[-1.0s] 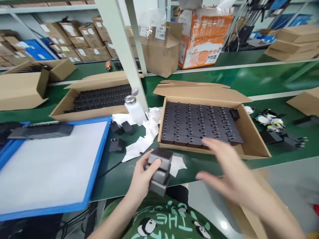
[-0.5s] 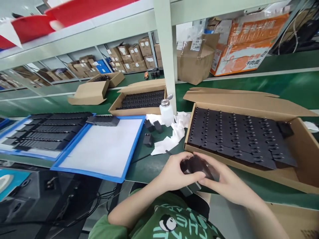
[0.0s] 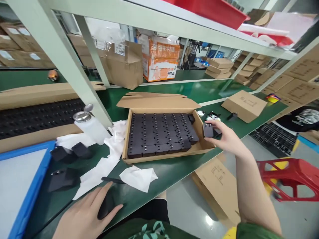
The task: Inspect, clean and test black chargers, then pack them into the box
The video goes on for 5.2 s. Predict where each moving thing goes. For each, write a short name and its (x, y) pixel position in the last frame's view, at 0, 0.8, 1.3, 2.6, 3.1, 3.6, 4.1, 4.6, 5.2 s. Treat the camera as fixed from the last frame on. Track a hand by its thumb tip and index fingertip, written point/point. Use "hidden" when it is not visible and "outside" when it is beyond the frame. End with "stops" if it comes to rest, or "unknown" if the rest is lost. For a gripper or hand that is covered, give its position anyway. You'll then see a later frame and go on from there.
small bunch of black chargers: (106, 206) (92, 213) (118, 229) (75, 236) outside outside (79, 234) (83, 230) (83, 230)
white wiping cloth: (138, 177) (138, 177) (138, 177) (133, 180) (68, 217) (68, 217) (91, 210) (122, 184) (115, 192)
left hand: (117, 201)/(111, 184) (99, 226)/(96, 195) (121, 238)/(115, 203) outside/(76, 209) outside/(82, 198) outside/(79, 195) outside/(80, 196) stops
right hand: (204, 136)/(204, 123) (101, 232)/(95, 194) (130, 231)/(121, 203) (139, 191)/(135, 180) (88, 222)/(69, 223) (84, 221)/(71, 221) (110, 214)/(89, 210) (130, 190)/(121, 183) (124, 196)/(115, 195)

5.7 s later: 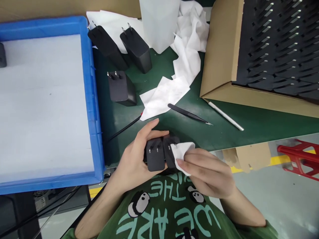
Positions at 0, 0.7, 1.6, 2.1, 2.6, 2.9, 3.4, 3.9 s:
white wiping cloth: (182, 154) (211, 148) (184, 149) (182, 154) (187, 130) (190, 117) (208, 129) (180, 136)
left hand: (166, 161)/(158, 120) (167, 159)/(156, 118) (168, 161)/(156, 118) (168, 161)/(157, 118) (168, 160)/(158, 119) (166, 161)/(157, 120) (169, 161)/(157, 118) (166, 158)/(156, 113)
right hand: (190, 166)/(179, 162) (215, 153)/(214, 149) (194, 162)/(182, 163) (186, 170)/(179, 175) unknown

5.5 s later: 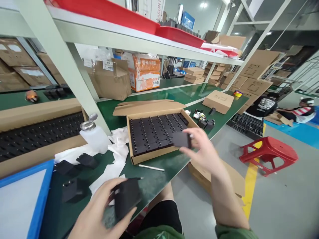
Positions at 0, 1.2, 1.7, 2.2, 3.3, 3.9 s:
small bunch of black chargers: (125, 198) (191, 137) hidden hidden hidden hidden
long row of black chargers: outside outside outside outside outside (120, 230)
left hand: (129, 200)/(124, 182) (194, 134)/(195, 128) outside/(11, 228) outside outside outside

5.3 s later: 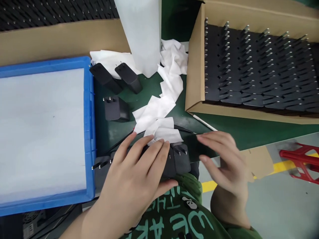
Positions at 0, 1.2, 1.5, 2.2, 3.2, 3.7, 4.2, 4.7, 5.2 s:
white wiping cloth: (163, 131) (164, 132) (176, 140) (217, 167) (196, 164) (186, 163) (186, 166) (184, 165) hidden
left hand: (176, 173)/(168, 144) (150, 182)/(137, 152) (175, 176)/(171, 144) (161, 171)/(159, 136) (173, 172)/(174, 136) (169, 159)/(182, 137) (169, 159)/(182, 137) (170, 159)/(182, 137) (177, 169)/(176, 162)
right hand: (201, 149)/(199, 137) (184, 133)/(181, 136) unknown

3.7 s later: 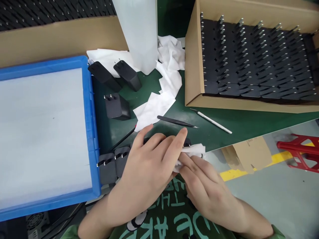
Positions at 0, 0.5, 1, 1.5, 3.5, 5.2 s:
white wiping cloth: (189, 155) (189, 158) (188, 158) hidden (206, 104) (190, 113)
long row of black chargers: (144, 159) (145, 161) (144, 161) (146, 160) (152, 157) (145, 157)
left hand: (173, 152)/(185, 130) (172, 152)/(185, 130) (174, 152)/(185, 130) (181, 161)/(180, 154) (174, 171)/(174, 158) (180, 154)/(177, 139)
right hand: (190, 173)/(176, 168) (184, 174)/(178, 169) (189, 177)/(180, 174) unknown

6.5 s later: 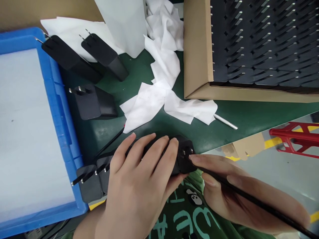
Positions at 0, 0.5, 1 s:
black tweezers: (249, 198) (251, 202) (200, 195)
left hand: (179, 159)/(176, 142) (180, 161)/(177, 142) (179, 167)/(180, 160)
right hand: (199, 170)/(190, 163) (201, 174)/(189, 163) (208, 174)/(199, 176)

